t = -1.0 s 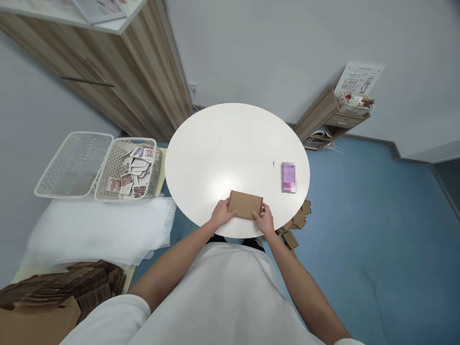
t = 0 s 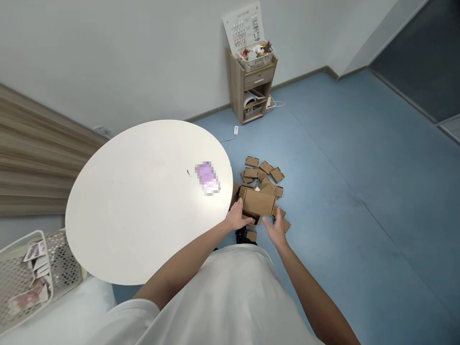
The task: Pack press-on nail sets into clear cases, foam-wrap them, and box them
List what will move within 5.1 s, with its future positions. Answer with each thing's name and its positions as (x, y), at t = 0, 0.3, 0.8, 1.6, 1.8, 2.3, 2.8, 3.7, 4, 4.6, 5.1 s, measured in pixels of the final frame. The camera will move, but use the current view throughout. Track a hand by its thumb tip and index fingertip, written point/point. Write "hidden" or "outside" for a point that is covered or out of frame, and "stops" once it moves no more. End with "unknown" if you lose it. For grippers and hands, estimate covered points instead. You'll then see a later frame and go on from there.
closed brown cardboard box: (259, 202) (246, 212) hidden hidden hidden hidden hidden hidden hidden hidden hidden
press-on nail card: hidden hidden hidden hidden hidden (9, 291) (23, 289) outside (81, 308) (141, 253) (139, 252)
left hand: (252, 220)/(243, 199) (230, 227)/(225, 210) (124, 293)/(124, 278) outside outside/(6, 330) (20, 289)/(28, 282) unknown
right hand: (264, 220)/(278, 208) (253, 228)/(265, 213) (147, 276)/(151, 256) (16, 331)/(27, 318) (18, 306)/(24, 299) (33, 276)/(30, 277) (44, 283)/(40, 278) (63, 338)/(62, 315) (106, 294)/(118, 276) (153, 244)/(157, 235) (155, 240)/(151, 237)

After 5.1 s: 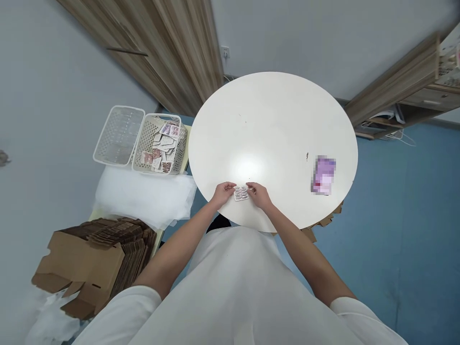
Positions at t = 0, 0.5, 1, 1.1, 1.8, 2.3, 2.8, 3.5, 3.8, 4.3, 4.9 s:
press-on nail card: (241, 193) (239, 190) (231, 185) (230, 185) (230, 183) (211, 166) (205, 157) stops
left hand: (237, 190)/(236, 186) (235, 201)/(233, 195) (227, 198)/(227, 185) (225, 198)/(226, 185) (222, 201)/(226, 189) (203, 182)/(208, 172) (197, 173)/(201, 162) (193, 184)/(195, 172) (180, 195)/(179, 184) (123, 207)/(122, 196) (109, 167)/(108, 161)
right hand: (250, 191)/(247, 185) (250, 190)/(245, 185) (239, 201)/(234, 193) (238, 201)/(233, 193) (230, 201)/(231, 191) (213, 184)/(214, 175) (207, 174)/(208, 165) (211, 184)/(212, 174) (210, 195)/(204, 186) (160, 181)/(155, 174) (130, 158)/(129, 152)

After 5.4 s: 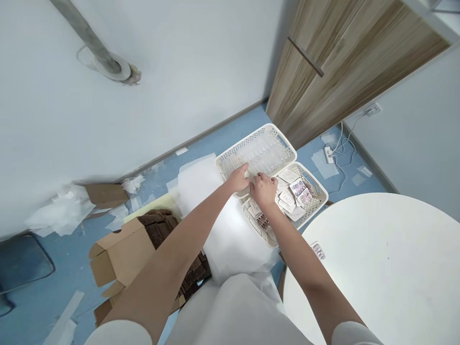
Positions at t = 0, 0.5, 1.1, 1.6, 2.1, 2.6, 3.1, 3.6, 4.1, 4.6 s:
clear hinged plastic case: (250, 176) (247, 180) (246, 251) (300, 343) outside outside outside outside outside outside
left hand: (247, 180)/(249, 164) (243, 184)/(245, 168) (237, 256)/(238, 238) outside/(299, 317) outside outside outside outside outside outside
right hand: (252, 183)/(254, 181) (254, 185)/(252, 182) (258, 280)/(256, 268) outside outside outside outside outside outside outside

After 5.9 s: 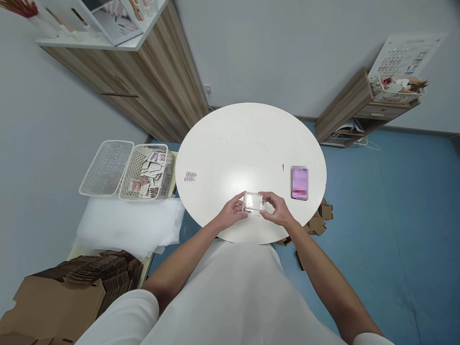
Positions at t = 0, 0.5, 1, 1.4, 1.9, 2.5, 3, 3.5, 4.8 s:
press-on nail card: (190, 176) (190, 176) (190, 176) (190, 176) (190, 176) (190, 176) (190, 176) (192, 178) (222, 197)
clear hinged plastic case: (253, 202) (250, 206) (248, 206) (248, 206) (250, 193) stops
left hand: (249, 215)/(246, 193) (245, 218)/(242, 205) (242, 218)/(239, 207) (242, 220)/(239, 209) (245, 210)/(243, 198) (241, 212)/(239, 199) (184, 189)/(183, 178) (189, 185)/(189, 173) (217, 204)/(220, 189)
right hand: (261, 213)/(262, 201) (260, 195)/(255, 197) (252, 217)/(253, 209) (253, 218)/(254, 210) (255, 207)/(254, 199) (256, 208)/(260, 200) (208, 194)/(211, 184) (197, 186)/(202, 174) (228, 205)/(231, 188)

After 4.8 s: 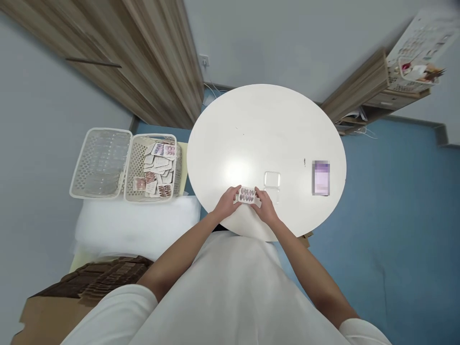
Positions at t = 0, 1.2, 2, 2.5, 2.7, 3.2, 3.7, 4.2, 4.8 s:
press-on nail card: (247, 196) (271, 195) (264, 213) (258, 225) (258, 225) (257, 220) (276, 220) (287, 215) (267, 210)
clear hinged plastic case: (272, 189) (272, 190) (264, 209) (261, 220) (261, 221) (257, 218) (276, 220) (287, 216) (267, 210)
left hand: (240, 202)/(242, 186) (266, 205)/(264, 188) (256, 214)/(253, 206) (248, 226)/(249, 215) (248, 225)/(249, 214) (248, 220)/(248, 211) (267, 226)/(266, 216) (279, 222)/(275, 210) (262, 220)/(258, 206)
right hand: (252, 203)/(255, 186) (276, 205)/(277, 188) (275, 217)/(274, 204) (275, 217)/(273, 206) (279, 220)/(274, 209) (272, 227)/(269, 215) (283, 230)/(286, 216) (295, 225)/(299, 208) (274, 219)/(275, 206)

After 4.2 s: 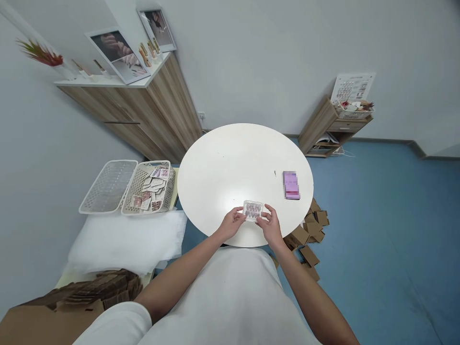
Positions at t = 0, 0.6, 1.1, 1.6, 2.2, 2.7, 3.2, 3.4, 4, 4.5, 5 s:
press-on nail card: (253, 211) (239, 210) (204, 196) (191, 184) stops
clear hinged plastic case: (253, 211) (239, 210) (204, 196) (191, 184) stops
white foam sheet: (128, 240) (128, 240) (128, 240) (128, 240) (128, 240) (128, 240) (128, 240) (128, 240) (124, 242) (116, 243) (106, 251)
left hand: (246, 216)/(245, 209) (234, 219)/(232, 208) (200, 203)/(198, 195) (189, 193)/(189, 186) (189, 194)/(188, 186) (189, 198)/(184, 188) (175, 244)/(171, 240) (163, 251)/(158, 248) (140, 244)/(145, 243) (127, 249)/(134, 248) (113, 258)/(119, 257)
right hand: (259, 217)/(265, 205) (244, 216)/(247, 207) (207, 205)/(213, 192) (192, 194)/(198, 183) (193, 197)/(198, 182) (193, 201)/(201, 184) (187, 232)/(181, 223) (178, 241)/(174, 233) (142, 249)/(150, 233) (129, 258)/(131, 243) (114, 246)/(124, 239)

